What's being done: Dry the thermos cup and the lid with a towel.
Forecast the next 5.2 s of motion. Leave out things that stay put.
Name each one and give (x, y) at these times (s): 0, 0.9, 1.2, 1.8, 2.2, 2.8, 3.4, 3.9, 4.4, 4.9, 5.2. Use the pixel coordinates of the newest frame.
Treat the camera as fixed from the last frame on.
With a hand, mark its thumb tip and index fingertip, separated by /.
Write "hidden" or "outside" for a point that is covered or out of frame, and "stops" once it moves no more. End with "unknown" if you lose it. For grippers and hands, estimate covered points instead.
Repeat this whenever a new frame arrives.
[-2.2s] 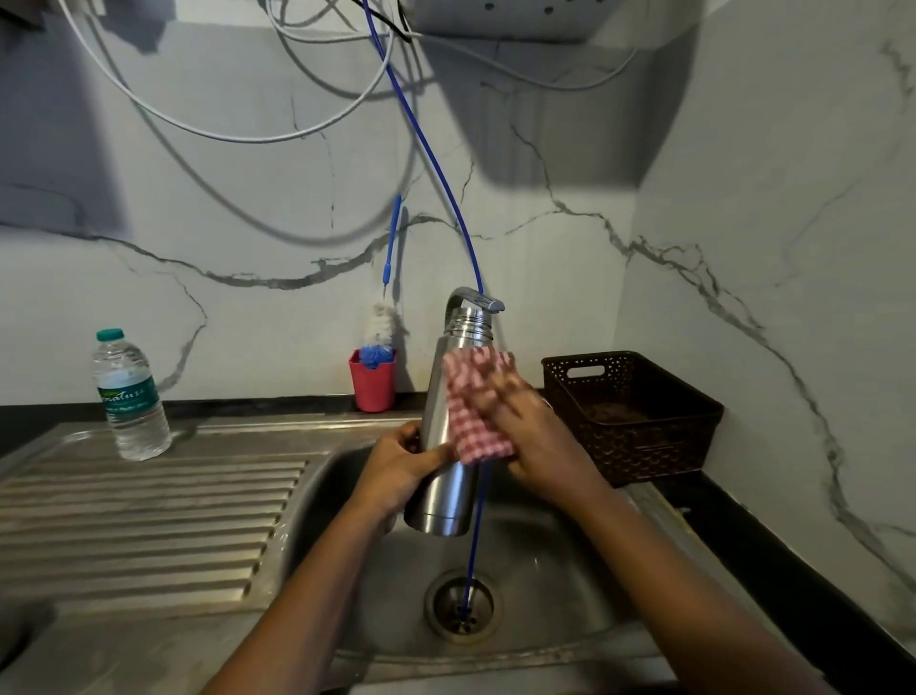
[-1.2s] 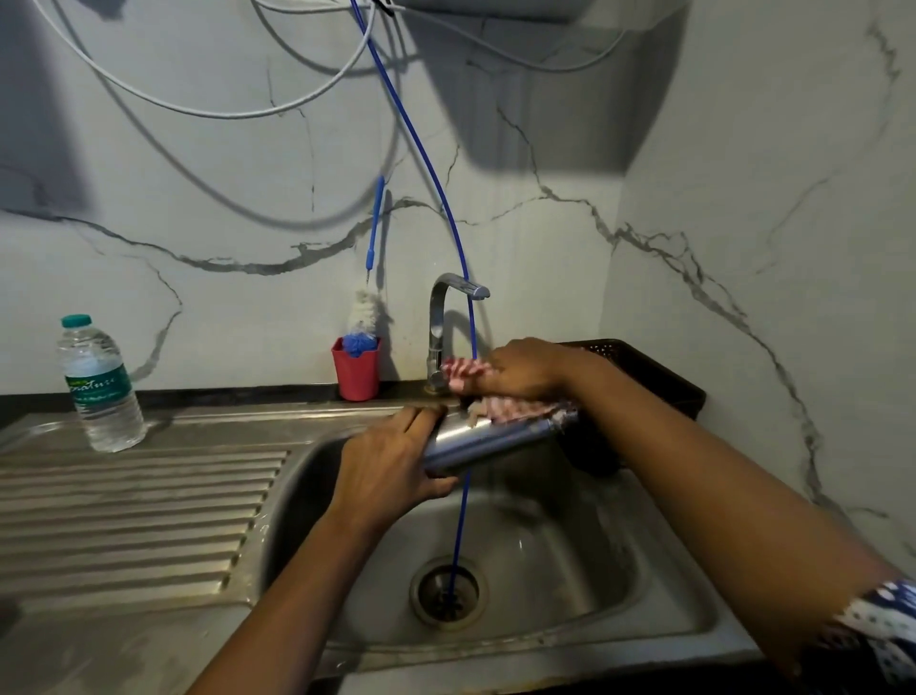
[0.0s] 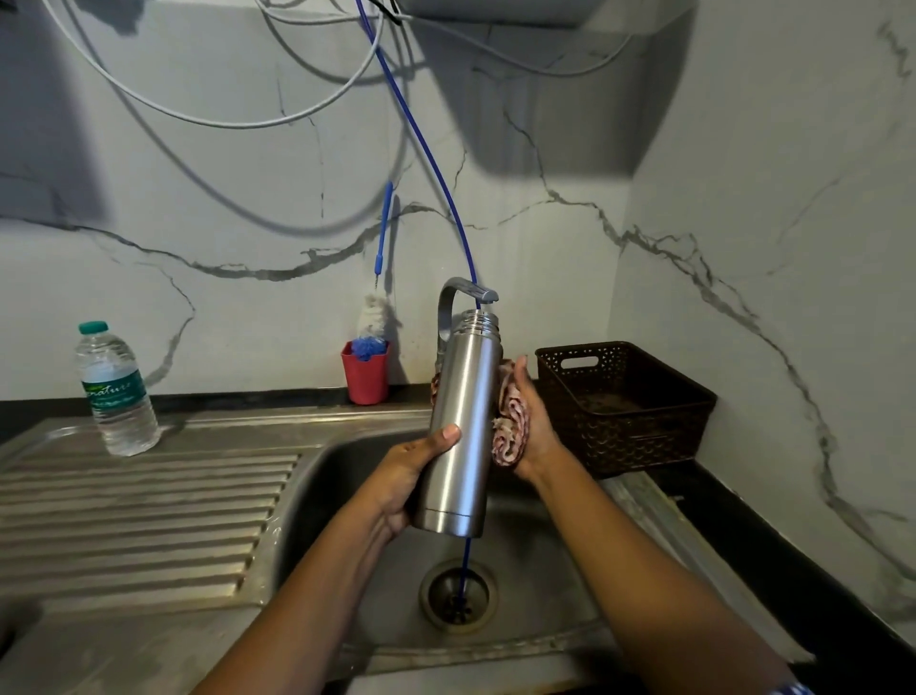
stainless steel thermos flask: (462, 426) (231, 373) (36, 403) outside outside (4, 483) stops
red and white checkered towel: (508, 417) (407, 451) (347, 495) (339, 501) (335, 504) (340, 503) (480, 429) (472, 449) (400, 507) (405, 509) (424, 488)
steel thermos cup: hidden outside outside outside outside outside (351, 443) (378, 463) (393, 465) (399, 465) (404, 453)
left hand: (471, 443)/(468, 453) (270, 393)/(234, 391) (84, 439)/(16, 422) (39, 498)/outside (45, 501)/outside outside (332, 431)/(360, 459) (370, 446)/(379, 455) (382, 478)/(403, 458) (393, 464)/(407, 463) (396, 455)/(411, 425)
right hand: (517, 355)/(464, 374) (402, 431)/(398, 428) (340, 471)/(340, 477) (334, 477)/(329, 479) (330, 479)/(325, 482) (332, 479)/(332, 480) (471, 404)/(471, 402) (457, 449)/(459, 421) (407, 537)/(385, 478) (407, 522)/(389, 469) (400, 501)/(401, 452)

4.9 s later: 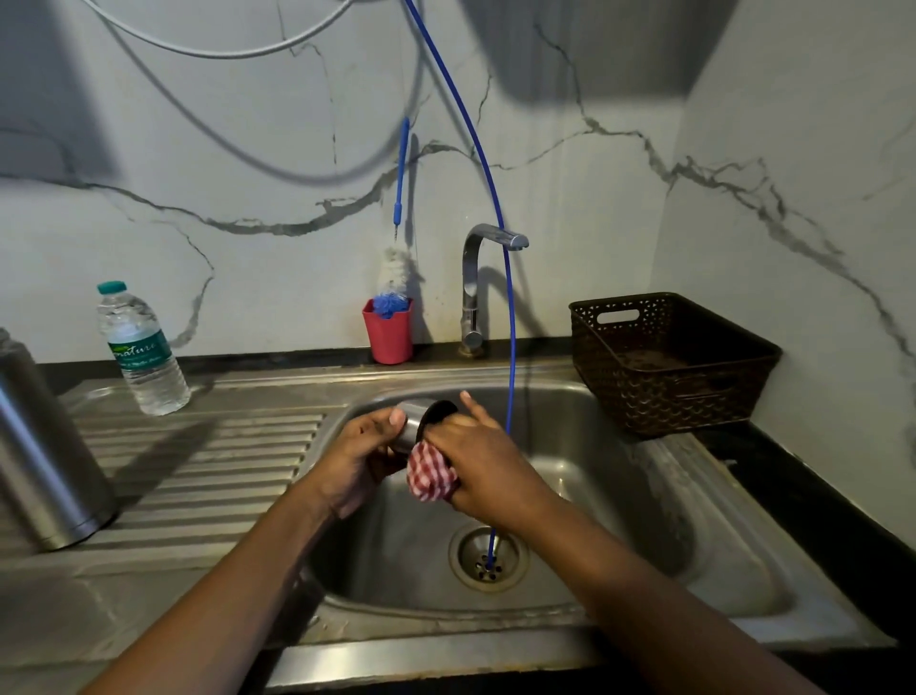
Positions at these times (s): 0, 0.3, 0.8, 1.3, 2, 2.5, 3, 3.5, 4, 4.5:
red and white checkered towel: (431, 470) (450, 449) (434, 475) (429, 482) (437, 458) (430, 463) (404, 465) (402, 459) (435, 491) (435, 478)
steel thermos cup: (422, 424) (428, 412) (415, 433) (413, 440) (423, 427) (398, 439) (405, 436) (389, 437) (418, 447) (420, 448)
left hand: (415, 424)/(431, 423) (418, 414)/(434, 382) (402, 395)/(437, 431) (406, 402)/(435, 452) (416, 398)/(442, 411) (397, 391)/(433, 419) (397, 403)/(429, 426) (386, 403)/(416, 416) (405, 398)/(431, 423) (404, 402)/(423, 427)
right hand: (433, 483)/(412, 428) (425, 462)/(425, 411) (442, 481)/(414, 438) (439, 484)/(405, 442) (440, 480)/(418, 421) (420, 483)/(405, 422) (417, 486)/(406, 440) (413, 462)/(397, 447) (411, 474)/(409, 451) (439, 464)/(419, 455)

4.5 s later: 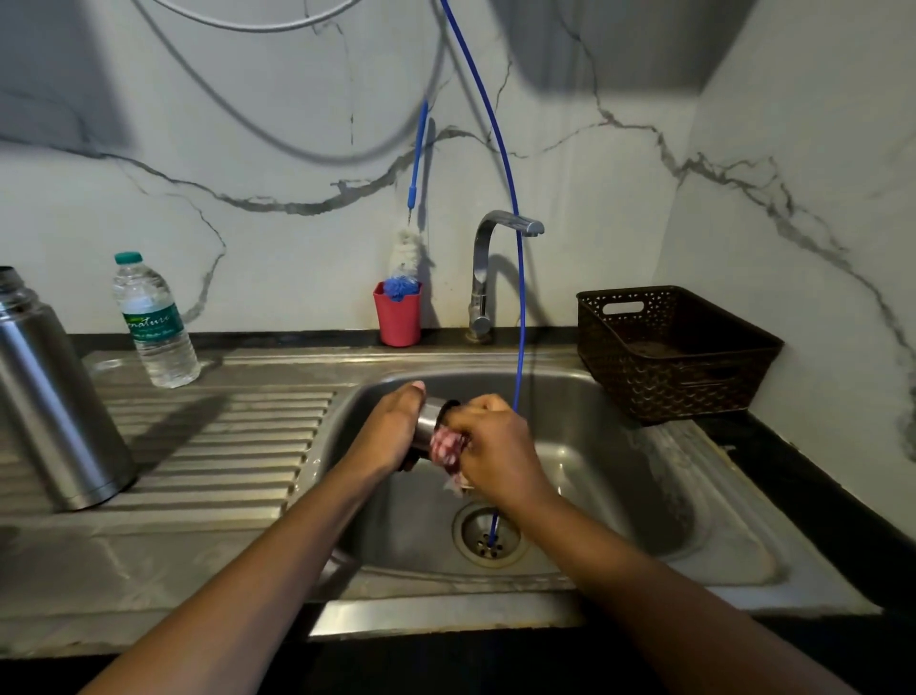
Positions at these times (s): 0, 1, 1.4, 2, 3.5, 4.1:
red and white checkered towel: (449, 451) (496, 391) (486, 432) (493, 444) (511, 456) (506, 431)
steel thermos cup: (434, 424) (455, 392) (457, 413) (467, 396) (472, 420) (452, 411)
left hand: (420, 378)/(438, 404) (435, 384)/(446, 387) (437, 404)/(456, 412) (465, 422)/(472, 405) (482, 457)/(475, 387) (468, 443)/(453, 375)
right hand: (454, 438)/(435, 429) (489, 381)/(490, 367) (447, 427)/(454, 396) (483, 393)/(472, 413) (477, 397)/(466, 425) (504, 386)/(491, 401)

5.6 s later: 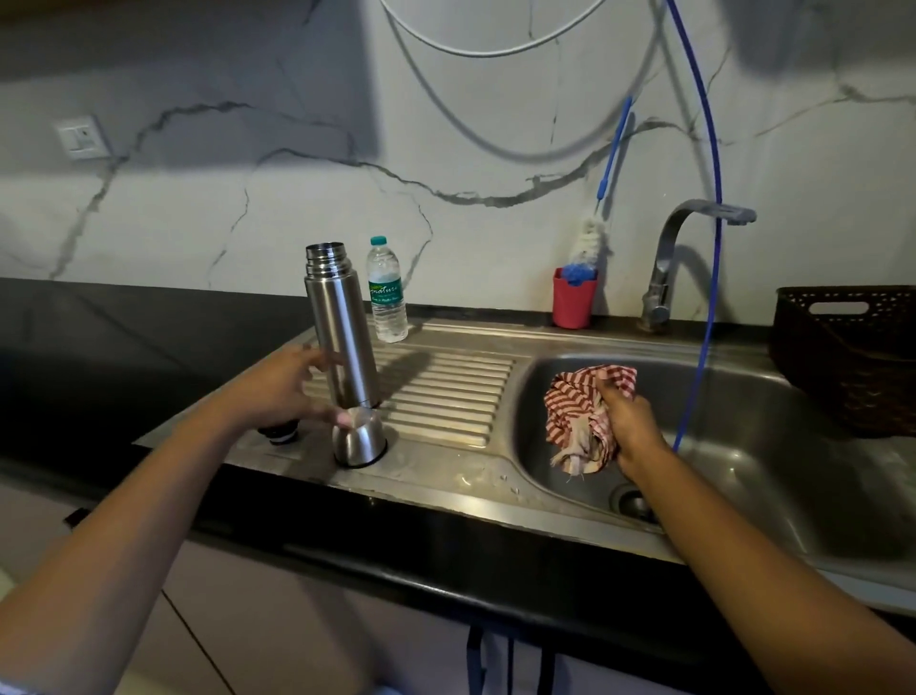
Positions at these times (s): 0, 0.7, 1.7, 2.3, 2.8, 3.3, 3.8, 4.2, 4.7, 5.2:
red and white checkered towel: (584, 417) (603, 402) (654, 402) (678, 397) (667, 390) (736, 368) (696, 400) (702, 408) (718, 417) (717, 426)
black thermos stopper lid: (279, 427) (350, 343) (612, 394) (636, 368) (634, 378) (661, 371) (652, 383) (649, 385) (670, 396) (655, 369)
left hand: (346, 423)/(350, 362) (370, 365)/(366, 331) (616, 366)/(631, 383) (651, 390)/(645, 343) (659, 370)/(648, 368) (666, 381)/(647, 357) (666, 394)/(650, 360) (660, 406)/(655, 361) (675, 418)/(667, 376) (659, 398)/(645, 349)
right hand: (596, 381)/(585, 391) (620, 364)/(611, 374) (651, 363)/(632, 351) (667, 359)/(661, 347) (655, 370)/(656, 344) (733, 352)/(742, 318) (687, 403)/(663, 365) (685, 398)/(676, 365) (699, 386)/(686, 375) (695, 387)/(690, 397)

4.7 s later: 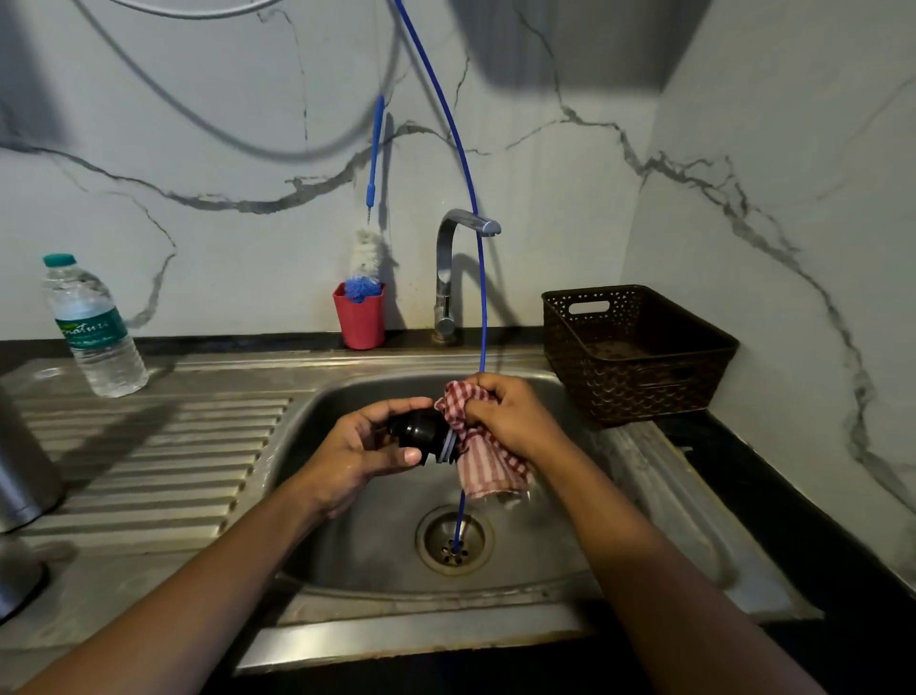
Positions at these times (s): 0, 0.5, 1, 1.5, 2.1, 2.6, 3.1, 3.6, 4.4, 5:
red and white checkered towel: (482, 441) (480, 453) (503, 393) (481, 427) (427, 426) (443, 435) (422, 426) (438, 431) (464, 467) (455, 453)
black thermos stopper lid: (425, 433) (411, 401) (402, 399) (410, 391) (401, 389) (409, 434) (401, 425) (413, 424) (423, 432) (416, 411)
left hand: (425, 461)/(429, 404) (420, 433)/(402, 378) (413, 429)/(403, 383) (419, 424)/(393, 387) (403, 409)/(406, 389) (406, 427)/(413, 432) (400, 414)/(405, 419) (411, 419)/(414, 404) (423, 444)/(421, 404) (402, 421)/(405, 396)
right hand: (462, 410)/(450, 400) (458, 412)/(450, 427) (498, 345)/(483, 355) (475, 392)/(466, 383) (389, 436)/(432, 352) (424, 467)/(415, 384) (395, 454)/(398, 377) (410, 469)/(416, 382) (429, 421)/(418, 425) (422, 453)/(428, 395)

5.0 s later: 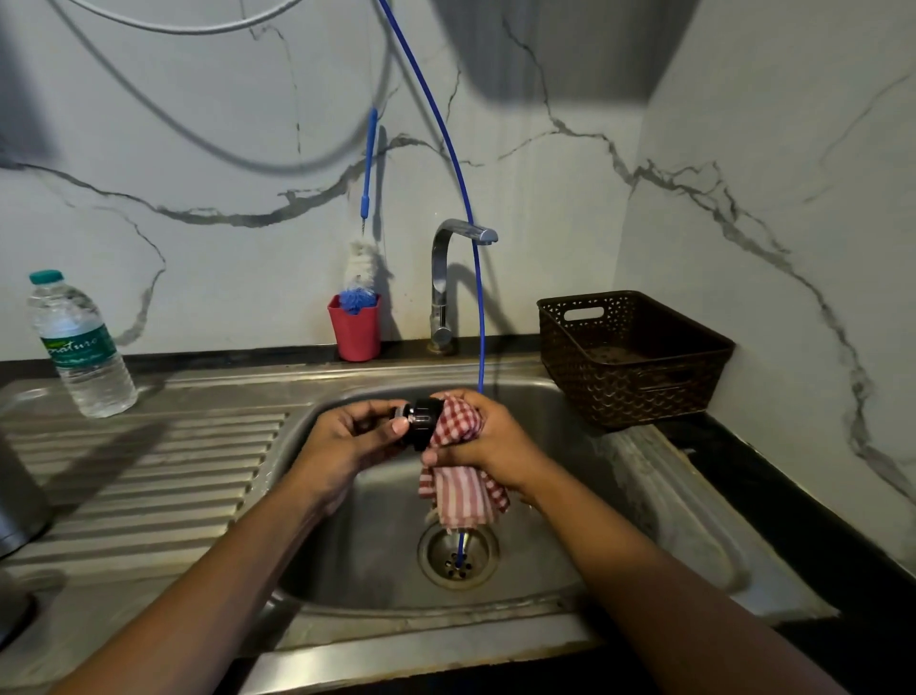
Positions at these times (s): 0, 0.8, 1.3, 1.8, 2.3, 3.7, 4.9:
red and white checkered towel: (461, 463) (460, 444) (476, 452) (485, 449) (487, 411) (507, 431) (501, 436)
black thermos stopper lid: (421, 421) (409, 422) (426, 434) (433, 435) (430, 421) (397, 408) (385, 402)
left hand: (409, 432)/(409, 406) (392, 429)/(402, 412) (407, 431)/(418, 427) (419, 447)/(421, 419) (411, 435)/(413, 406) (429, 439)/(389, 398) (418, 433)/(383, 386)
right hand: (427, 464)/(431, 405) (444, 431)/(441, 391) (450, 445)/(448, 399) (456, 431)/(455, 408) (471, 392)/(471, 376) (492, 386)/(488, 402) (495, 422)/(487, 385)

